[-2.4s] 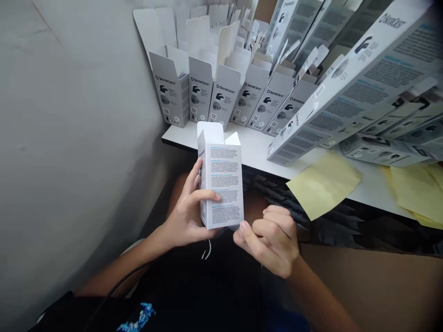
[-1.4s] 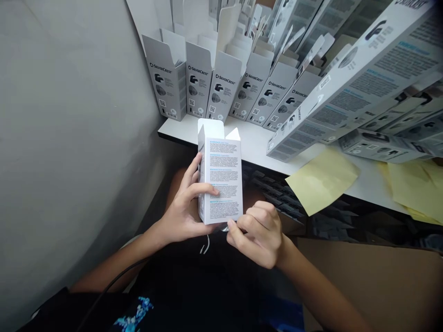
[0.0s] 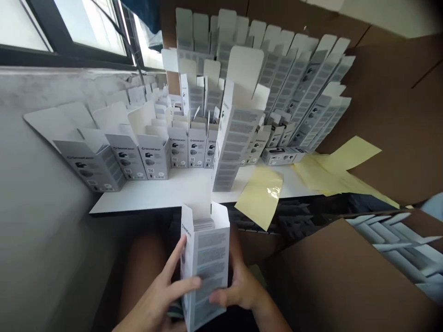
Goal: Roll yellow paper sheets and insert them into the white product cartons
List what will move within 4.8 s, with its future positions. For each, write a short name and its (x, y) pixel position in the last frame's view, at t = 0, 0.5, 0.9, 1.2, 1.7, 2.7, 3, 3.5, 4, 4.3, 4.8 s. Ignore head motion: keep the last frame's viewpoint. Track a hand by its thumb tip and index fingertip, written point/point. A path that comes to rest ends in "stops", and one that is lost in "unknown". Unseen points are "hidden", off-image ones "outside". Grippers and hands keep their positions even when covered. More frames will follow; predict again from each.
white product carton: (206, 267) (188, 178) (202, 166) (205, 169) stops
white product carton: (155, 155) (155, 155) (155, 155) (155, 155) (156, 158) (166, 169) stops
yellow paper sheet: (261, 196) (261, 196) (261, 196) (261, 196) (261, 196) (263, 218) (249, 242) (246, 261) (241, 276) (240, 274) (234, 295)
left hand: (196, 324)/(200, 282) (194, 200)/(177, 172) (203, 184)/(193, 158) (200, 183)/(187, 154) (151, 146)/(158, 149) (218, 246)/(216, 235) (241, 247)/(238, 240) (227, 271)/(218, 245) (222, 283)/(231, 282) (227, 290)/(233, 284) (231, 298)/(235, 299)
right hand: (213, 304)/(206, 236) (210, 253)/(210, 236) (192, 301)/(191, 288) (192, 297)/(191, 285) (195, 294)/(191, 284) (269, 242)/(267, 240) (255, 280)/(250, 276) (247, 282)/(241, 265) (244, 284)/(240, 292) (242, 290)/(237, 305) (233, 303)/(237, 317)

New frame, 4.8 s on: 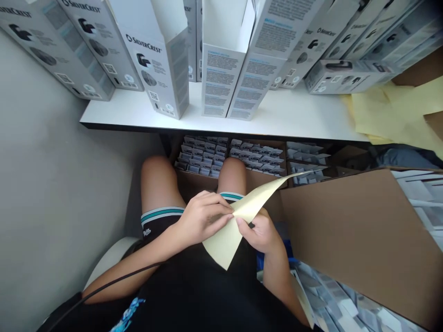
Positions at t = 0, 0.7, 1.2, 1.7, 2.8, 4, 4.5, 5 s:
white product carton: (159, 66) (159, 66) (159, 66) (159, 66) (159, 66) (136, 115) (134, 130) (113, 119)
yellow paper sheet: (239, 215) (285, 178) (316, 126) (306, 126) stops
left hand: (232, 215)/(236, 216) (210, 191)/(212, 199) (214, 198)/(211, 208) (213, 192)/(210, 202) (218, 192)/(220, 195) (140, 167)/(130, 129) (162, 194)/(126, 152) (153, 184)/(113, 140)
right hand: (234, 218)/(236, 227) (291, 194)/(287, 192) (330, 123)/(319, 137) unknown

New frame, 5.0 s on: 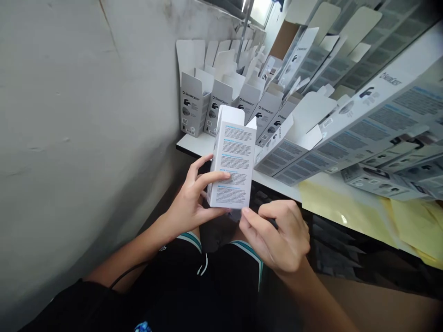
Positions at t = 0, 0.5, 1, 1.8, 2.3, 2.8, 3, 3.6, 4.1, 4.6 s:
white product carton: (232, 164) (227, 160) (227, 161) (228, 164) (233, 172) (261, 201) (250, 192) (331, 76) (315, 88) (306, 104)
left hand: (230, 211)/(229, 176) (227, 206)/(225, 172) (226, 203)/(224, 171) (225, 203)/(225, 172) (228, 211)/(232, 181) (241, 239)/(244, 191) (252, 220)/(250, 179) (345, 116)/(351, 66) (327, 121)/(331, 78) (314, 127)/(318, 87)
right hand: (249, 209)/(243, 213) (241, 201)/(235, 205) (237, 202)/(233, 205) (240, 213)/(236, 202) (237, 210)/(232, 210) (257, 235)/(265, 190) (262, 235)/(278, 189) (254, 231)/(250, 222) (259, 230)/(254, 222) (269, 187)/(270, 174)

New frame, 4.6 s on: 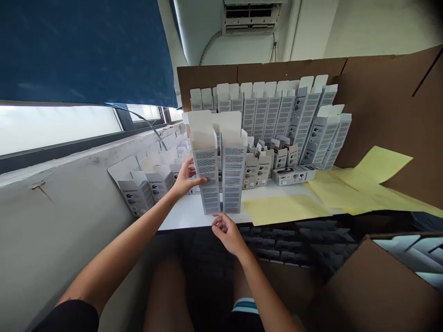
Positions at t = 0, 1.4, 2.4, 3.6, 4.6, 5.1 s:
white product carton: (161, 184) (161, 184) (172, 195) stops
yellow paper sheet: (285, 209) (285, 209) (285, 209) (239, 306) (255, 302) (273, 262)
left hand: (207, 179)/(200, 159) (181, 179)/(175, 168) (177, 201)/(176, 196) (217, 307)/(214, 284) (207, 309)/(211, 311) (194, 294)/(197, 300)
right hand: (213, 228)/(211, 217) (209, 218)/(207, 214) (270, 229)/(262, 216) (235, 307)/(236, 287) (221, 329)/(212, 309) (250, 296)/(254, 273)

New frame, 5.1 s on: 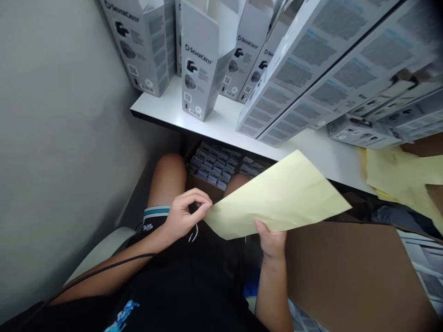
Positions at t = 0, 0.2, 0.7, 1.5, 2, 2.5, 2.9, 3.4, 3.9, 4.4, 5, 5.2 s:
white product carton: (201, 72) (201, 72) (201, 72) (201, 72) (201, 72) (217, 116) (215, 151) (201, 145) (202, 145) (205, 146) (209, 158) (214, 158)
yellow paper sheet: (277, 198) (337, 190) (323, 156) stops
left hand: (209, 204)/(211, 209) (212, 206)/(213, 213) (216, 208)/(214, 216) (221, 213)/(222, 216) (209, 141)/(191, 108) (205, 143)/(206, 115) (213, 208)/(213, 169) (205, 204)/(204, 166) (204, 203)/(203, 165) (205, 201)/(206, 167) (204, 214)/(208, 179) (205, 224)/(207, 184)
right hand: (255, 218)/(266, 204) (322, 200)/(341, 191) (351, 163)/(340, 171) (227, 216)/(223, 214) (248, 208)/(241, 211) (243, 213)/(238, 217) (243, 210)/(239, 217) (225, 215)/(218, 215) (216, 210)/(210, 210) (223, 217)/(217, 217) (209, 205)/(213, 201) (206, 203)/(239, 155)

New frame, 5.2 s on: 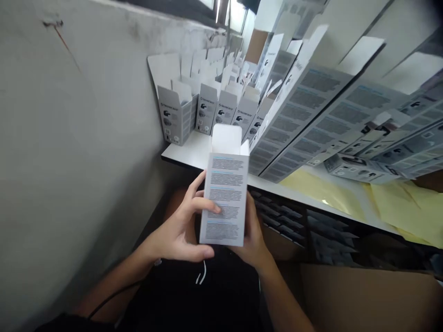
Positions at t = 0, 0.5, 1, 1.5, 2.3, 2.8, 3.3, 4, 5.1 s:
white product carton: (225, 196) (230, 138) (242, 142) stops
white product carton: (175, 115) (175, 115) (175, 115) (175, 115) (184, 123) (201, 131) stops
yellow paper sheet: (322, 192) (322, 192) (322, 192) (322, 192) (322, 192) (322, 192) (351, 216) (233, 249) (229, 251)
left hand: (218, 248)/(220, 214) (229, 167)/(207, 129) (236, 161)/(238, 138) (234, 160)/(227, 126) (189, 115)/(182, 108) (210, 128)/(205, 105) (230, 224)/(231, 217) (228, 238)/(228, 233) (224, 239)/(217, 213)
right hand: (217, 232)/(242, 192) (218, 241)/(221, 222) (220, 248)/(217, 236) (219, 248)/(217, 235) (236, 243)/(231, 234) (304, 206)/(305, 185) (365, 239)/(361, 234) (250, 243)/(244, 241) (242, 258)/(236, 254)

